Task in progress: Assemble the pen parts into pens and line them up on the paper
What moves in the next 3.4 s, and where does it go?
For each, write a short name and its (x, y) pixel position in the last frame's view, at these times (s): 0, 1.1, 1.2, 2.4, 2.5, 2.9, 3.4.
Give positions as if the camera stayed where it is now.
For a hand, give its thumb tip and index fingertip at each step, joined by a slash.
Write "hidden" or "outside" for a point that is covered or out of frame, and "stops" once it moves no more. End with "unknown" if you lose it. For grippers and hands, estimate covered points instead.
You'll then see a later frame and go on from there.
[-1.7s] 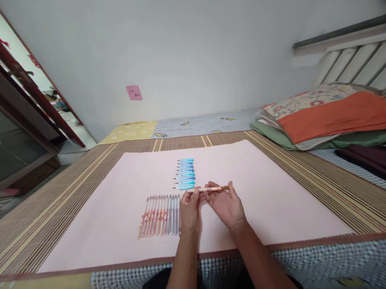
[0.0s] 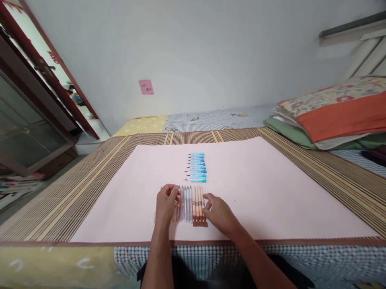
right hand: (207, 209)/(202, 197) (209, 227)/(198, 204) (208, 229)/(198, 204) (196, 237)/(194, 204) (198, 237)/(195, 204) (202, 228)/(197, 204) (203, 229)/(197, 203)

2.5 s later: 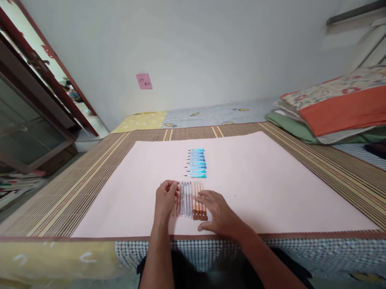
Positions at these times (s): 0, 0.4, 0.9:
right hand: (198, 232)/(195, 199) (202, 223)/(196, 200) (203, 223)/(197, 199)

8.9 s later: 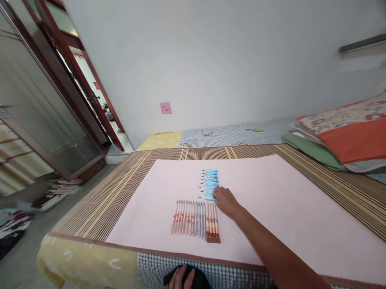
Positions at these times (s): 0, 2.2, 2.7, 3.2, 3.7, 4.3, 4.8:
pale blue pen grip section: hidden (244, 206) (242, 204) (247, 214) outside outside outside
right hand: (219, 199)/(216, 201) (263, 214)/(260, 216) (250, 205)/(248, 206) (250, 215)/(248, 215) outside outside outside

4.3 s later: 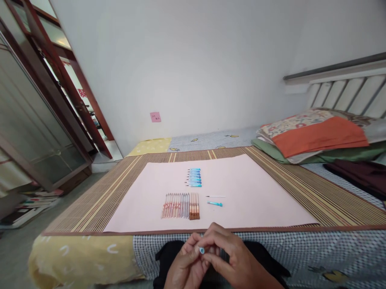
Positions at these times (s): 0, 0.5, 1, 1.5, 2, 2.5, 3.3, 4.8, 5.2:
pale blue pen grip section: (201, 250) (204, 243) (192, 189) (196, 186) (192, 185) (193, 185) (198, 187) (188, 198) (190, 195)
white pen refill: (216, 196) (216, 196) (216, 195) (217, 196) (210, 178) (209, 182) (208, 186) (187, 189) (189, 186)
left hand: (201, 250)/(201, 243) (198, 246)/(201, 246) (189, 191)/(189, 195) (191, 189)/(191, 191) (188, 188)/(188, 189) (189, 188)/(189, 188) (195, 189)/(195, 189) (189, 188)/(190, 187) (191, 187)/(191, 187)
right hand: (207, 257)/(198, 255) (211, 245)/(210, 246) (228, 197)/(223, 197) (227, 196)/(225, 200) (219, 177)/(219, 179) (217, 179)/(218, 182) (214, 182)/(214, 185) (202, 188)/(202, 192) (191, 203)/(192, 205)

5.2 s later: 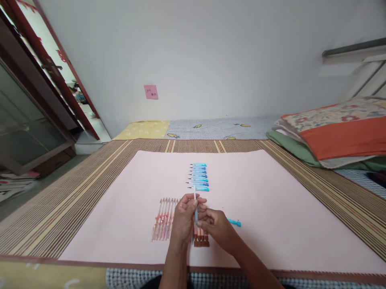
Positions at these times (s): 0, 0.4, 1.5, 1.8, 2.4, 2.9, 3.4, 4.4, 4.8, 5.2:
pale blue pen grip section: (196, 213) (200, 209) (192, 207) (190, 206) (194, 206) (193, 206) (194, 205) (204, 210) (208, 213) (204, 213)
white pen refill: (195, 195) (199, 193) (192, 192) (191, 192) (196, 194) (193, 192) (195, 192) (212, 202) (218, 206) (212, 204)
bright blue pen barrel: (234, 222) (234, 222) (234, 222) (234, 222) (234, 222) (234, 222) (229, 213) stops
left hand: (198, 200)/(197, 196) (205, 205)/(209, 201) (201, 201)/(201, 202) (200, 200)/(199, 201) (206, 204)/(204, 207) (204, 204)/(202, 204) (205, 203)/(203, 204) (219, 213)/(215, 215) (220, 215)/(218, 219) (220, 216)/(214, 219)
right hand: (197, 223)/(198, 226) (199, 215)/(201, 221) (212, 187)/(207, 188) (209, 198)/(208, 202) (208, 204)/(206, 206) (219, 207)/(215, 205) (226, 213)/(224, 214) (228, 215)/(224, 216) (226, 216)/(222, 214) (225, 218)/(222, 216)

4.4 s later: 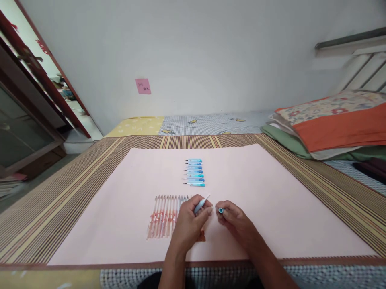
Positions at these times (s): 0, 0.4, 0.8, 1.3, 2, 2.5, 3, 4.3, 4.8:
pale blue pen grip section: (200, 206) (204, 209) (200, 209) (202, 208) (203, 207) (205, 205) (208, 205) (212, 209) (214, 211)
white pen refill: (207, 197) (213, 201) (208, 200) (206, 197) (213, 197) (214, 197) (214, 200) hidden hidden
bright blue pen barrel: (222, 210) (220, 210) (222, 211) (224, 211) (233, 190) (230, 190) (229, 190) (227, 195) (228, 195)
left hand: (214, 208)/(210, 210) (216, 211)/(214, 214) (215, 212)/(210, 215) (214, 210)/(210, 214) (209, 204)/(212, 209) (211, 204)/(212, 213) (210, 206)/(211, 217) (215, 210)/(212, 206) (217, 209)/(211, 193)
right hand: (224, 210)/(220, 211) (221, 210)/(218, 209) (221, 213)/(218, 211) (224, 212)/(221, 210) (231, 193)/(233, 189) (226, 191)/(225, 187) (221, 193)/(221, 186) (221, 201)/(217, 198) (221, 202)/(217, 200)

